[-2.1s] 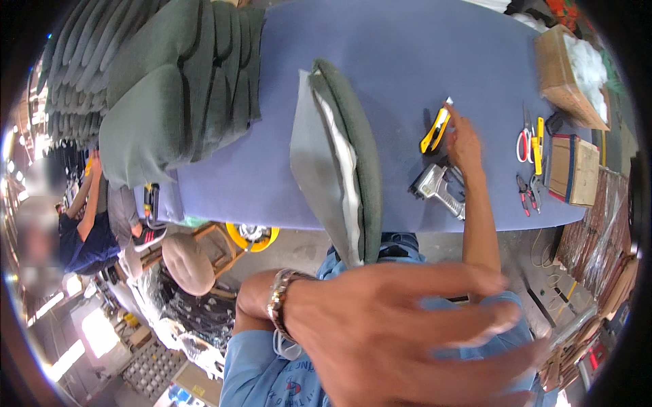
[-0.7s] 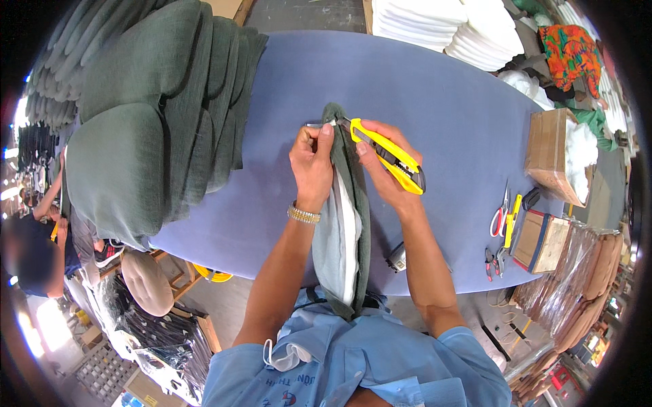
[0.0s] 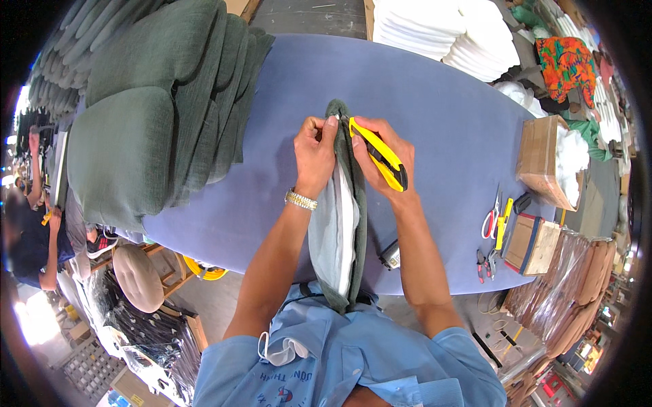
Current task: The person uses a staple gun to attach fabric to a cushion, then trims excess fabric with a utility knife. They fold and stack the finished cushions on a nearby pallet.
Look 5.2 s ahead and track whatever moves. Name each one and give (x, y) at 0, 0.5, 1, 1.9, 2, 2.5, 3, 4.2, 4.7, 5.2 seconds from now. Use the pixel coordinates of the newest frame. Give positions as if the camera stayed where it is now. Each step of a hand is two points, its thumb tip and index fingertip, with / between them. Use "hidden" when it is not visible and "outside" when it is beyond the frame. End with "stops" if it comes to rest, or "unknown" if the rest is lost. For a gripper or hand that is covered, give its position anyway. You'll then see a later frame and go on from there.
green upholstered cushion: (341, 207) (341, 208) (340, 210) (339, 229) (342, 233) (347, 234) (346, 236) (354, 237) (363, 239) (363, 236)
yellow and black utility knife: (378, 154) (378, 167) (379, 191) (381, 256) (384, 255) (393, 252) (378, 305) (373, 325) (375, 326) (376, 336)
strip of fabric: hidden hidden hidden hidden (357, 149) (369, 157) (359, 165) (370, 235) (370, 247) (374, 239)
left hand: (332, 118)/(332, 131) (330, 116)/(331, 130) (326, 115)/(325, 131) (349, 137)/(330, 151) (358, 174)/(332, 175) (372, 175)/(359, 178) (346, 166)/(341, 178) (361, 234)/(353, 236) (357, 246)/(352, 248) (360, 233)/(357, 238)
right hand: (355, 138)/(359, 121) (357, 151)/(361, 136) (360, 175)/(367, 159) (364, 242)/(370, 227) (366, 241)/(372, 226) (374, 241)/(380, 226) (363, 289)/(371, 277) (360, 310)/(370, 299) (359, 311)/(373, 300) (359, 323)/(370, 311)

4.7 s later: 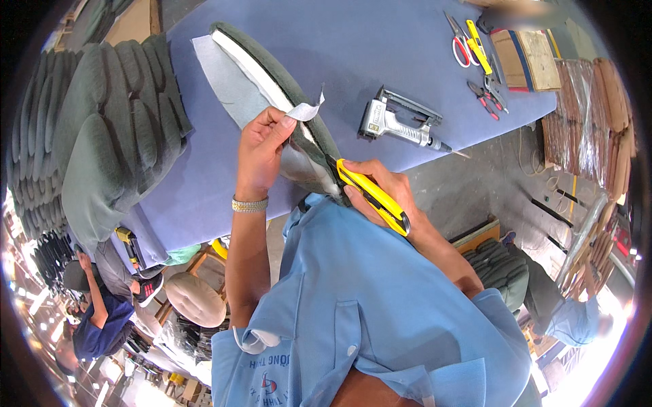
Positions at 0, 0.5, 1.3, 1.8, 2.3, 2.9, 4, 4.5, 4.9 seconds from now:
green upholstered cushion: (277, 100) (281, 100) (245, 124) (279, 129) (299, 115) (242, 157) (255, 144) (248, 142) (245, 161)
yellow and black utility knife: (374, 196) (383, 210) (378, 76) stops
silver pneumatic staple gun: (399, 118) (399, 118) (399, 118) (399, 118) (399, 118) (399, 118) (399, 118) (392, 92) (394, 99)
strip of fabric: (306, 110) (308, 102) (252, 135) (233, 255) hidden hidden hidden hidden hidden
left hand: (289, 115)/(290, 122) (288, 104)/(290, 110) (224, 160)/(226, 159) (224, 269)/(224, 264) (232, 262)/(237, 263) (325, 191)/(301, 180) (292, 199)/(288, 202) (305, 193)/(286, 208) (293, 229)/(272, 237)
right hand: (346, 187)/(348, 165) (356, 203)/(356, 181) (406, 89)/(414, 63) (322, 111)/(295, 84) (345, 98)/(331, 61) (362, 139)/(351, 117) (394, 82)/(392, 73) (385, 115)/(381, 103) (419, 135)/(418, 135)

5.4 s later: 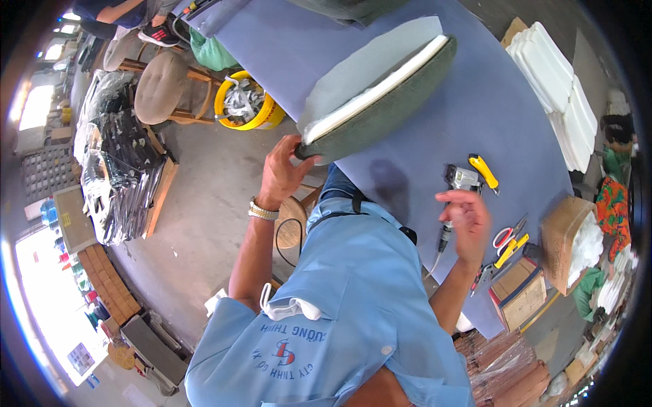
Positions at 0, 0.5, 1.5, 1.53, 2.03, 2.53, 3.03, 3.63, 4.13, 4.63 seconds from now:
green upholstered cushion: (377, 94) (378, 99) (386, 131) (387, 130) (385, 129) (394, 133) (386, 135) (384, 114) (392, 117) (394, 130)
small green fabric scrap: hidden hidden (426, 77) (426, 77) (426, 77) (426, 77) (434, 91) outside hidden hidden
left hand: (317, 159)/(302, 140) (310, 165)/(299, 144) (291, 132)/(298, 110) (291, 132)/(294, 111) (310, 96)/(302, 100) (321, 155)/(317, 118) (318, 154)/(319, 120) (335, 135)/(332, 100) (334, 144)/(348, 116) (343, 148)/(373, 112)
right hand: (453, 213)/(450, 199) outside (518, 216)/(508, 206) (511, 201)/(503, 195) (470, 123)/(466, 129) (476, 106)/(471, 108) (429, 94)/(433, 92) (569, 57)/(561, 35) (267, 64)/(281, 39) (33, 259)/(40, 198)

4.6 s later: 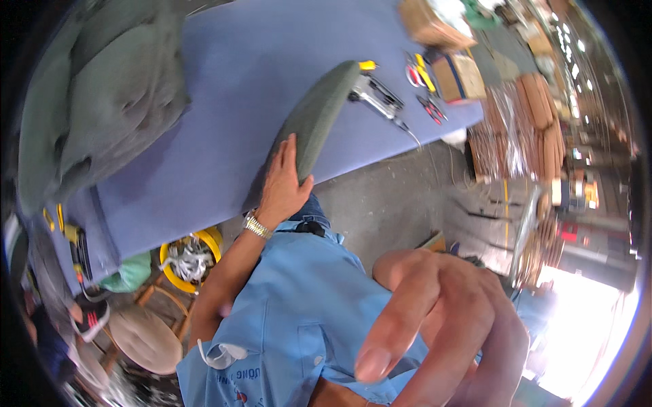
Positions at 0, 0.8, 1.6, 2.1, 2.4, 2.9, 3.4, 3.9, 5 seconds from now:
green upholstered cushion: (314, 127) (312, 115) (271, 136) (299, 123) (281, 118) (273, 112) (286, 111) (287, 116) (287, 120)
left hand: (308, 178)/(290, 136) (309, 126)/(289, 101) (233, 196)/(210, 200) (227, 198)/(241, 187) (221, 196)/(238, 187) (243, 184)/(220, 179) (252, 194)/(230, 192) (257, 201)/(241, 198) (268, 182)/(242, 181)
right hand: outside (566, 248)/(535, 261) (342, 64)/(340, 64) (334, 20)/(317, 34) (321, 26)/(313, 43) (313, 22)/(316, 48) (324, 29)/(316, 54) (326, 37)/(321, 61) (342, 32)/(334, 35)

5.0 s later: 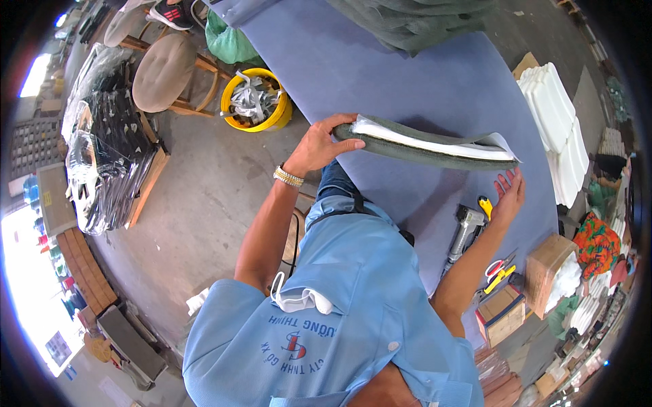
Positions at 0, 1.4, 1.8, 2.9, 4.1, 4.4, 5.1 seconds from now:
green upholstered cushion: (428, 146) (422, 166) (436, 159) (432, 155) (449, 142) (463, 153) (455, 169)
left hand: (362, 145)/(354, 120) (350, 124)/(350, 111) (367, 88)/(363, 76) (356, 79)/(357, 74) (368, 93)/(361, 71) (476, 167)/(504, 137) (495, 186)/(496, 179)
right hand: (519, 174)/(514, 168) (362, 120)/(363, 113) (375, 95)/(375, 85) (355, 85)/(366, 77) (496, 187)/(506, 180) (500, 187)/(505, 180) (510, 190)/(496, 182)

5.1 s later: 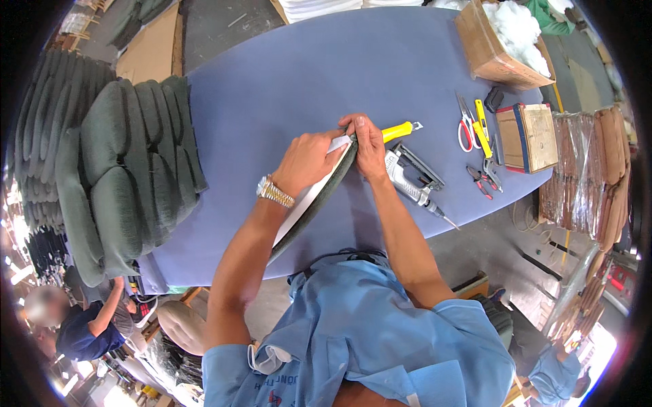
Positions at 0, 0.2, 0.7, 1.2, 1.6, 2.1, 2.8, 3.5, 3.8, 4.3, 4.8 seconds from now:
green upholstered cushion: (309, 201) (311, 197) (314, 213) (265, 208) (279, 213) (288, 204) (257, 203) (297, 198) (315, 216) hidden hidden
left hand: (345, 147)/(342, 133) (345, 138)/(342, 126) (354, 146)/(345, 134) (314, 143)/(311, 133) (334, 163)/(336, 151) (353, 172)/(351, 164) (318, 143)/(312, 126) (229, 252)/(243, 235) (265, 255)/(273, 244) (115, 303)/(104, 256) (87, 263)/(82, 271)
right hand: (361, 116)/(347, 132) (366, 114)/(352, 130) (375, 118)/(358, 133) (345, 113)/(323, 122) (355, 124)/(331, 132) (358, 131)/(343, 147) (332, 107)/(324, 105) (376, 98)/(360, 105) (390, 141)/(376, 133) (311, 359)/(226, 168) (28, 256)/(22, 179)

